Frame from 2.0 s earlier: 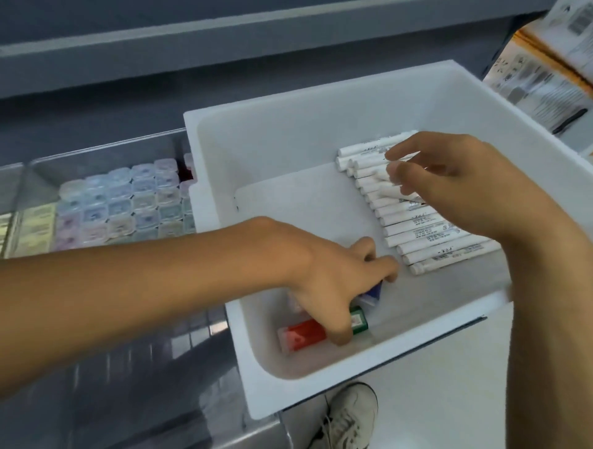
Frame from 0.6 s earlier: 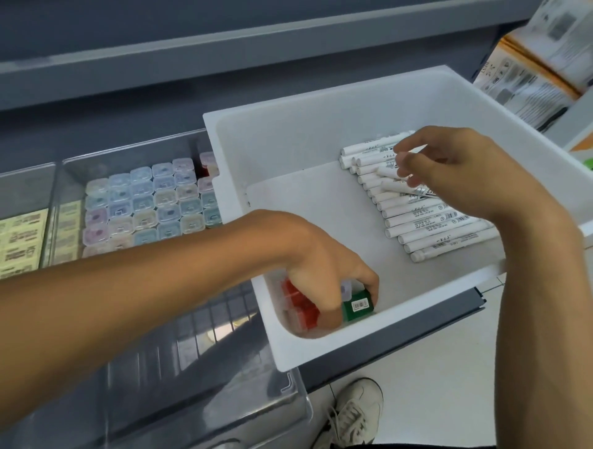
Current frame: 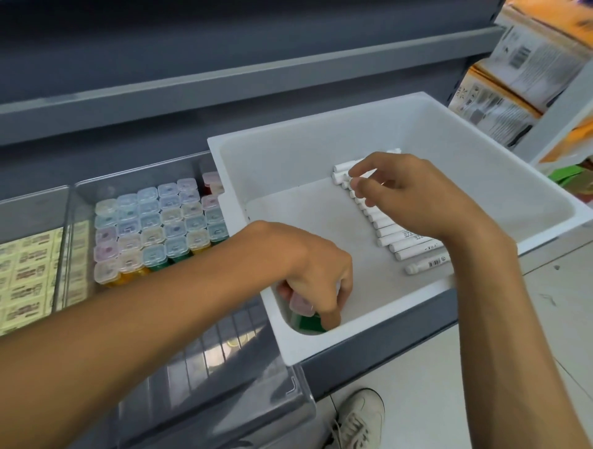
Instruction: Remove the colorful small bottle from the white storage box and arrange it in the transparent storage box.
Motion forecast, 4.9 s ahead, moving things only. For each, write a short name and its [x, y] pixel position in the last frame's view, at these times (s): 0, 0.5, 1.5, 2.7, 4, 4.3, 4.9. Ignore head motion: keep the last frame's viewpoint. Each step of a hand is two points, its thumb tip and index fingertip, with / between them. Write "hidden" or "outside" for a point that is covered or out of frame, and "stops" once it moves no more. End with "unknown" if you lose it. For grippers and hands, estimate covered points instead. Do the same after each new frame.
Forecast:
small green bottle: [310, 322] [346, 291] outside outside [23, 350] [72, 322] [129, 287]
small red bottle: [302, 304] [223, 327] outside outside [2, 338] [2, 324] [18, 330]
small red bottle: hidden hidden outside outside outside [11, 392] [20, 395]
left hand: [332, 318]/[332, 310] [341, 301]/[331, 283] outside outside/[8, 338] outside/[13, 310] outside/[16, 297] outside/[29, 305]
right hand: [352, 178]/[346, 177] [349, 171]/[341, 170] outside outside [19, 340]/[3, 316] [39, 318]/[48, 299] [120, 285]/[130, 264]

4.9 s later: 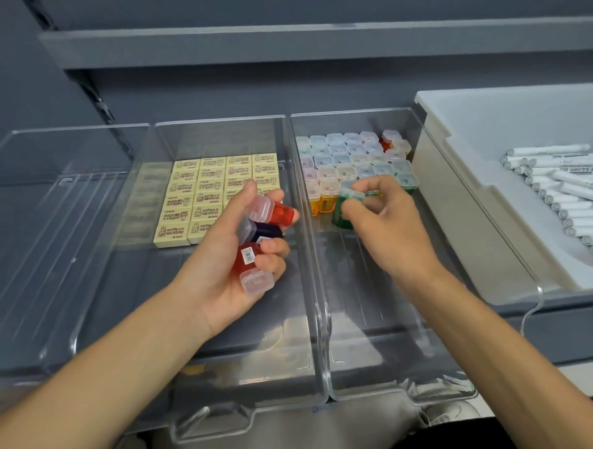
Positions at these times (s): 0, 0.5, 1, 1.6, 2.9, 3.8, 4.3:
small green bottle: [347, 204] [326, 207] [316, 205] stops
small red bottle: [272, 212] [273, 212] [273, 212] [277, 215] [333, 236] [337, 213] [338, 209]
small dark blue bottle: [260, 232] [261, 230] [260, 231] [264, 236] [280, 245] [285, 230] [285, 226]
small red bottle: [252, 268] [253, 266] [255, 267] [264, 278] hidden hidden hidden
left hand: [261, 181]/[289, 192] [263, 181]/[289, 192] [265, 182]/[291, 193] [261, 180]/[291, 205] [293, 246]/[297, 259] [290, 241]/[298, 228] [291, 237]/[297, 229]
right hand: [341, 200]/[348, 186] [315, 213]/[317, 187] [314, 217]/[324, 208] [307, 209]/[308, 200] [343, 217]/[337, 221] [343, 219]/[338, 196] [340, 215]/[338, 204]

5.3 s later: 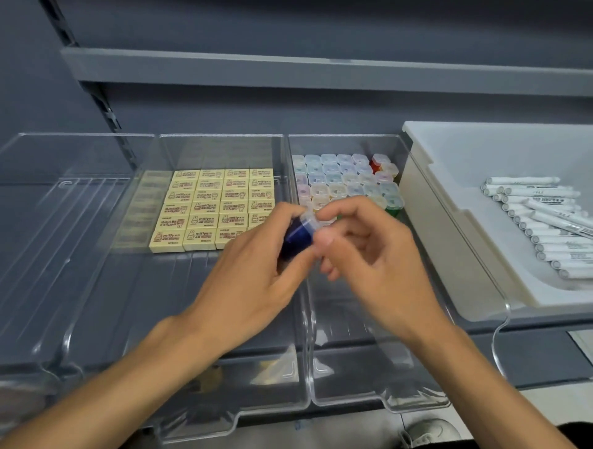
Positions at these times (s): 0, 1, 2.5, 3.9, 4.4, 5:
small dark blue bottle: [300, 233] [323, 231] [345, 220] hidden hidden [343, 222]
small red bottle: hidden hidden [276, 247] [337, 233] [349, 224] [372, 229]
left hand: [329, 244]/[320, 230] [340, 263]/[328, 204] [293, 261]/[327, 242] [355, 257]/[342, 219] [343, 230]/[355, 204] [327, 248]/[341, 242]
right hand: [314, 231]/[314, 222] [332, 238]/[323, 206] [339, 230]/[346, 215] [351, 223]/[356, 215] [354, 234]/[354, 210] [365, 232]/[374, 214]

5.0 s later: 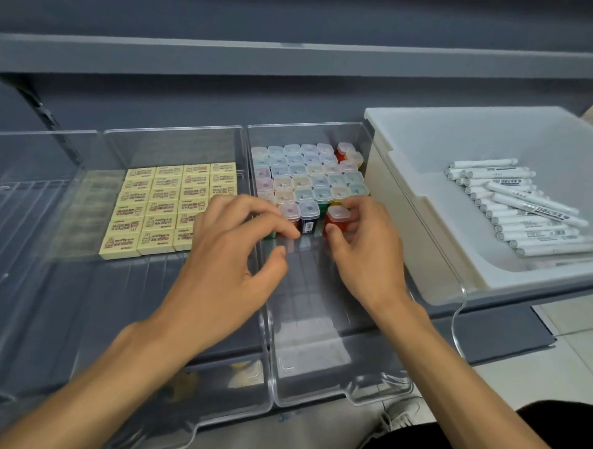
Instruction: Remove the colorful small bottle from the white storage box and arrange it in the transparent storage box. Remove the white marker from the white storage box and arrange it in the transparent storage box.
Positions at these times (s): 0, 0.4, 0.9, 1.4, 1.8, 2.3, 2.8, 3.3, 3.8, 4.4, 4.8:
small red bottle: [337, 220] [329, 212] stops
bunch of white markers: [502, 188] [502, 188] [502, 188] [502, 188] [502, 188] [516, 189] [505, 202] [521, 213] [490, 192] [479, 118] [309, 84]
left hand: [284, 245]/[300, 237] [284, 246]/[300, 238] [288, 229]/[298, 194] [429, 153]/[441, 114] [583, 174]/[583, 116] [553, 216]/[529, 156] [544, 222]/[504, 187] [530, 227]/[529, 194] [518, 208]/[502, 181] [541, 124]/[537, 108] [388, 75]/[366, 46]
right hand: [329, 224]/[338, 205] [321, 220]/[332, 206] [320, 224]/[332, 199] [475, 165]/[486, 132] outside [570, 169]/[566, 151] [546, 168]/[538, 158] [559, 154]/[551, 150] outside/[582, 123] outside [472, 40]/[451, 39]

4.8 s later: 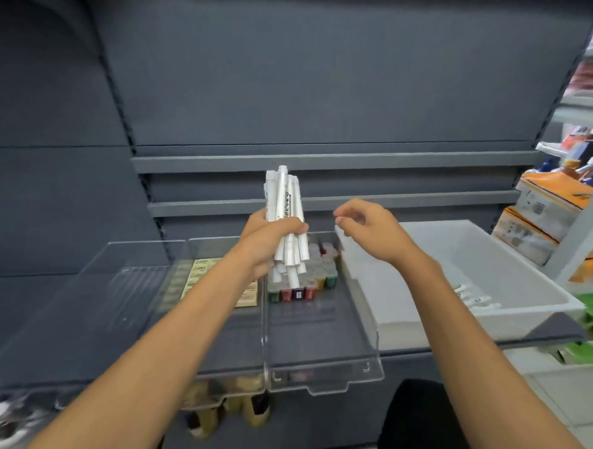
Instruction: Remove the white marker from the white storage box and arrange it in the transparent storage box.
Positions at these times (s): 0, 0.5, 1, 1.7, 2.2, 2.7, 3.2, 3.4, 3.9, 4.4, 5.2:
bunch of white markers: [285, 225] [128, 282] [90, 253] [79, 279] [66, 281] [68, 276] [71, 276] [73, 275] [78, 275] [82, 273] [85, 270]
white marker: hidden hidden [99, 243] [91, 263] [110, 254] [125, 258] [115, 267] hidden hidden hidden hidden
white marker: hidden hidden hidden hidden hidden hidden hidden hidden hidden [102, 268] [121, 259]
left hand: [305, 229]/[297, 219] [149, 275]/[145, 270] [98, 254]/[102, 246] [92, 277]/[95, 267] [83, 270]/[81, 268] [85, 264]/[81, 264] [81, 267]/[86, 266] [85, 275]/[86, 268] [88, 269]/[87, 263] [91, 269]/[92, 266] [92, 269]/[90, 261]
right hand: [337, 215]/[332, 214] [183, 262]/[179, 261] [109, 251]/[106, 256] [90, 265]/[86, 269] [120, 255]/[112, 264] [122, 251]/[121, 248] [114, 274]/[116, 274] [117, 274]/[108, 274] [99, 263]/[87, 270] [101, 270]/[97, 271] [113, 271]/[115, 281]

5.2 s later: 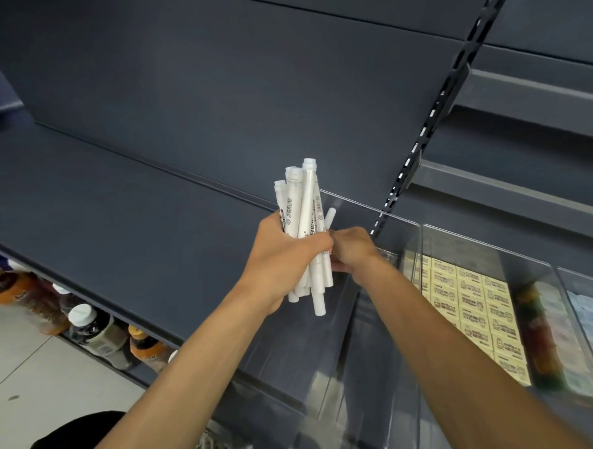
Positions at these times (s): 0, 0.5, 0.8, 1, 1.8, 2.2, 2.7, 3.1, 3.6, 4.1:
bunch of white markers: [305, 233] [305, 240] [306, 246] [304, 250] [300, 252] [294, 240] [295, 238] [303, 241] [308, 240] [302, 240]
white marker: hidden hidden hidden hidden [335, 247] [347, 244] [333, 246] hidden hidden hidden
left hand: [323, 243]/[321, 229] [322, 250]/[318, 235] [328, 254]/[330, 240] [324, 258]/[322, 247] [322, 257]/[326, 243] [318, 247]/[321, 226] [318, 246]/[318, 224] [332, 249]/[328, 227] [335, 242]/[334, 228] [340, 234]/[334, 235]
right hand: [317, 234]/[314, 247] [317, 246]/[310, 247] [331, 235]/[321, 251] [332, 247]/[318, 253] [335, 243]/[324, 250] [354, 237]/[337, 225] [325, 240]/[326, 262] [318, 242]/[327, 236] [344, 237]/[335, 238] [319, 265]/[321, 261]

